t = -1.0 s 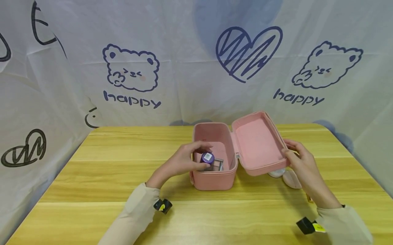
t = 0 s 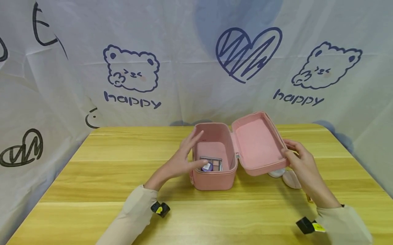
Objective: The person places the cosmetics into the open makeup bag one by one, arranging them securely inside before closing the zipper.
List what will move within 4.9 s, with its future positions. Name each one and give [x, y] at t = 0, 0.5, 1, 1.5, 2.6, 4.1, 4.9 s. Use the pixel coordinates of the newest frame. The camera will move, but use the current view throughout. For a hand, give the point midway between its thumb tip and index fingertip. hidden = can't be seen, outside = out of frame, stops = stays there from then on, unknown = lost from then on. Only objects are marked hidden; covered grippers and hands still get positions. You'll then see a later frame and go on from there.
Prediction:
pink makeup bag: [230, 152] [230, 152] [226, 153] [218, 156] stops
left hand: [204, 144] [194, 147] [190, 149] [182, 152] stops
right hand: [278, 142] [277, 142] [272, 143] [265, 146] [263, 148] [282, 165] [281, 174]

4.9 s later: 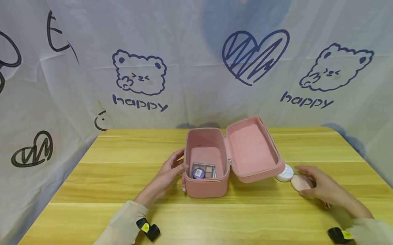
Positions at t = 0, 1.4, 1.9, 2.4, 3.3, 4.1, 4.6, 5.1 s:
beige powder puff: [302, 183] [303, 182] [305, 179] [306, 171] [301, 164] [301, 150] [289, 144] [276, 138]
right hand: [289, 177] [289, 178] [291, 173] [296, 166] [294, 157] [294, 143] [283, 138] [271, 133]

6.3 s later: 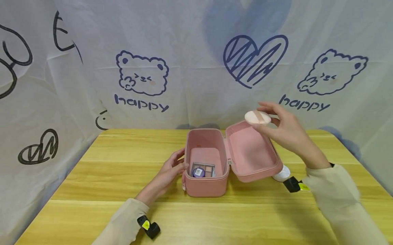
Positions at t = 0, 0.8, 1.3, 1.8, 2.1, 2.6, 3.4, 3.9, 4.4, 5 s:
beige powder puff: [258, 118] [239, 104] [225, 105] [214, 107] [208, 109] [203, 110] [197, 125] [196, 132] [198, 154] [198, 154]
right hand: [251, 115] [233, 103] [220, 104] [210, 107] [204, 110] [198, 110] [193, 124] [191, 129] stops

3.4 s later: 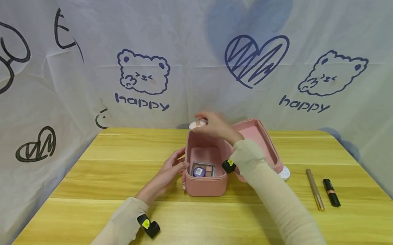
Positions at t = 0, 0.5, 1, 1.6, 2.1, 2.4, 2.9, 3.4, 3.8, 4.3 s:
beige powder puff: [198, 125] [196, 131] [198, 154] stops
right hand: [193, 124] [192, 129] [191, 129] [190, 128] [189, 122] [202, 120] [226, 122] [246, 126] [261, 131] [276, 139]

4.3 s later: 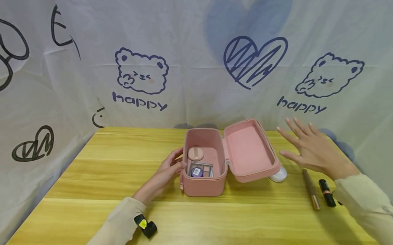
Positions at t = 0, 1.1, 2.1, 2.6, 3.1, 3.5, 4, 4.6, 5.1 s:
white round powder compact: [279, 175] [279, 175] [279, 175] [279, 175] [280, 174] [280, 174] [280, 174] [288, 161] [289, 153]
right hand: [273, 140] [278, 152] [273, 166] [271, 166] [271, 166] [270, 166] [269, 166] [278, 156] [280, 148]

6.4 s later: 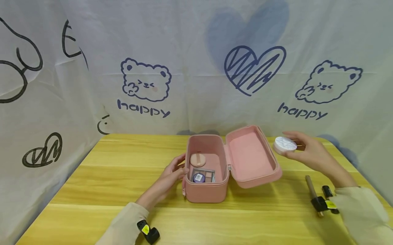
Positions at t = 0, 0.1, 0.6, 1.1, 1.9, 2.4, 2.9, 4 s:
white round powder compact: [285, 146] [285, 144] [279, 140] [270, 134] [261, 117] [250, 108] [235, 107] [205, 123]
right hand: [276, 142] [276, 141] [270, 138] [262, 132] [254, 116] [243, 108] [229, 107] [201, 122]

